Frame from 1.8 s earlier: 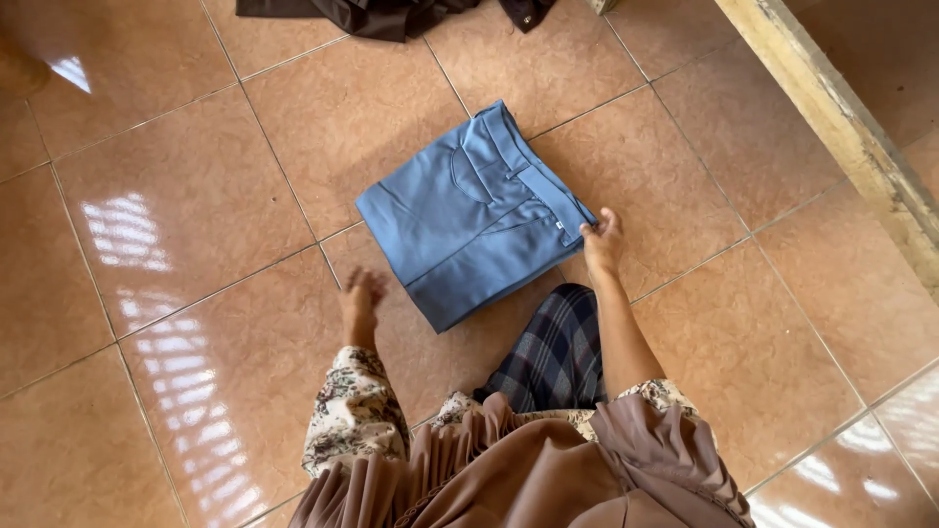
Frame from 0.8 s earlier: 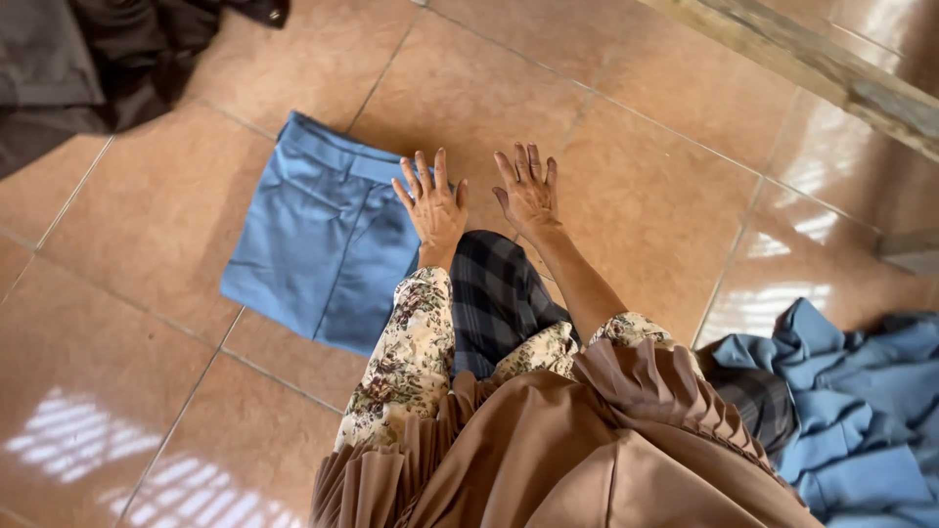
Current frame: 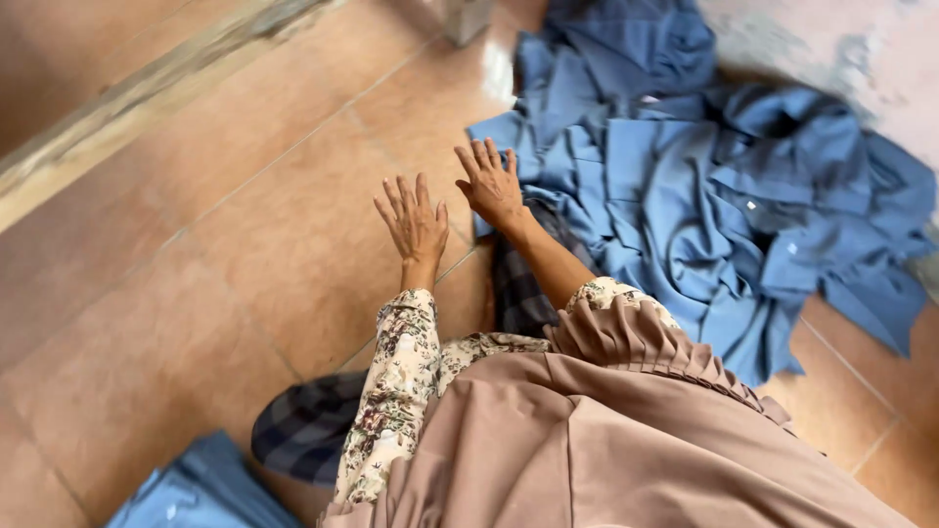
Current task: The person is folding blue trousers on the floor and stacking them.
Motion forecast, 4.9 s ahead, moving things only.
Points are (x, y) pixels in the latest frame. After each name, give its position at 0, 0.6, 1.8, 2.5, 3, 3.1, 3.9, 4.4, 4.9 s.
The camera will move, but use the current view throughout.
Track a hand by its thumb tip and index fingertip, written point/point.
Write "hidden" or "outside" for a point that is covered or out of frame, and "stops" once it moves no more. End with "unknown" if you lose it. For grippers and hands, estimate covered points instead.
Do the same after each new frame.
blue trousers: (778, 183) (778, 183) (743, 193) (791, 168) (722, 156) (711, 162) (703, 169) (684, 174) (636, 173)
left hand: (443, 206)/(420, 176) (643, 239)/(660, 201) (574, 210)/(562, 195) (592, 155)/(599, 140) (519, 256)/(521, 232) (515, 273)/(519, 256) (485, 271)/(501, 227) (452, 247)/(461, 226) (403, 237)/(403, 218)
right hand: (458, 186)/(458, 148) (745, 223)/(762, 192) (668, 180)/(644, 141) (712, 55)/(727, 54) (554, 179)/(550, 147) (567, 196)/(560, 159) (534, 238)/(525, 236) (587, 190)/(590, 189) (598, 143)/(593, 149)

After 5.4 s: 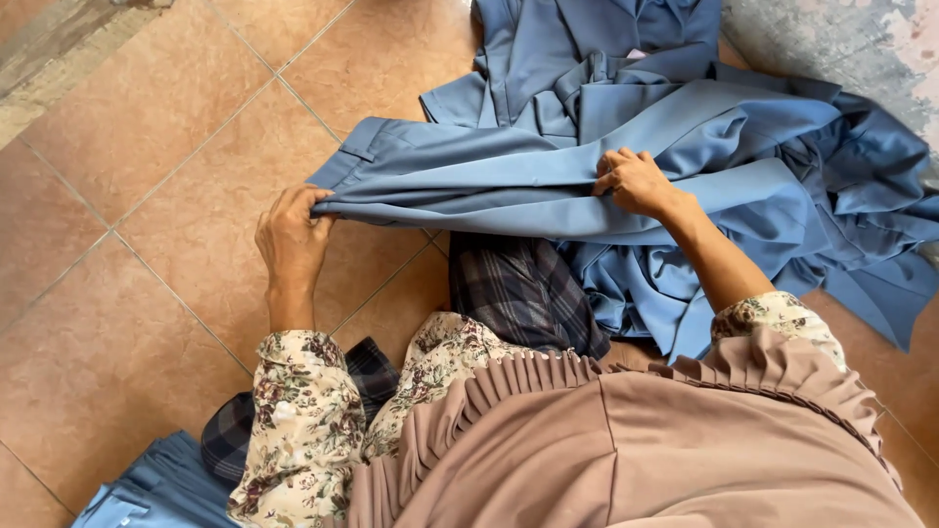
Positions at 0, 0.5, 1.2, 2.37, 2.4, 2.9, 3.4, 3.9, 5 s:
blue trousers: (594, 179) (562, 188) (446, 90) (286, 284) (282, 285) (270, 297) (236, 308) (244, 306) (235, 325)
left hand: (339, 212)/(331, 198) (303, 205)/(294, 194) (201, 198)/(201, 199) (244, 339)/(282, 357) (246, 338)/(284, 350) (189, 385)/(220, 384) (131, 435)/(161, 419) (151, 430)/(185, 421) (147, 445)/(179, 435)
right hand: (617, 189)/(599, 199) (585, 215)/(594, 205) (506, 116)/(499, 113) (283, 342)/(280, 339) (284, 343)/(281, 339) (368, 238)/(338, 253) (319, 180)/(335, 186) (363, 178)/(362, 179) (414, 183)/(415, 175)

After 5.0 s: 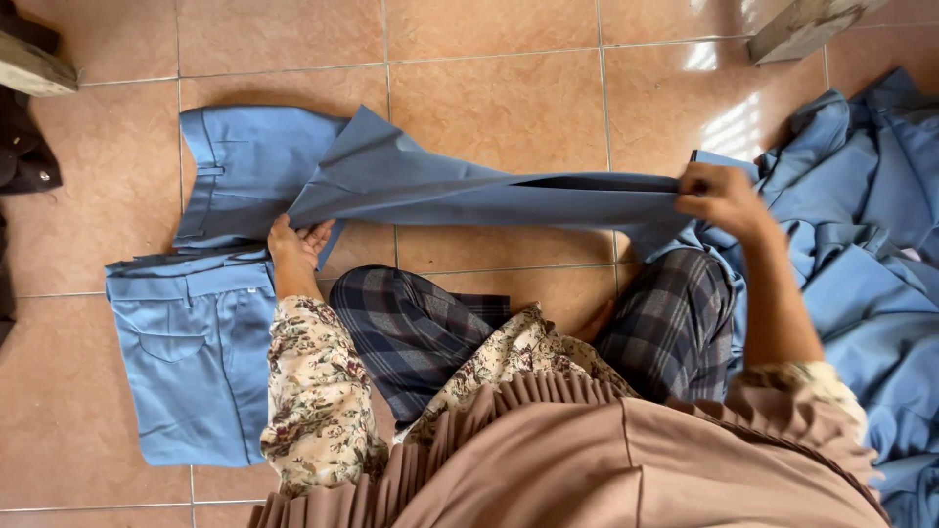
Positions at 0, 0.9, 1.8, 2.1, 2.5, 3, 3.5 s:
blue trousers: (418, 183) (435, 180) (488, 198) (471, 212) (438, 207) (434, 204) (453, 198)
left hand: (282, 212)/(300, 223) (354, 227)/(354, 244) (531, 277)/(534, 250) (561, 319)/(580, 296) (528, 292)/(532, 292) (455, 256)/(442, 235) (370, 239)/(339, 241)
right hand: (676, 206)/(681, 199) (700, 217)/(697, 205) (825, 198)/(833, 196) (722, 180)/(725, 134) (549, 233)/(561, 216) (603, 252)/(617, 242) (632, 238)/(641, 236)

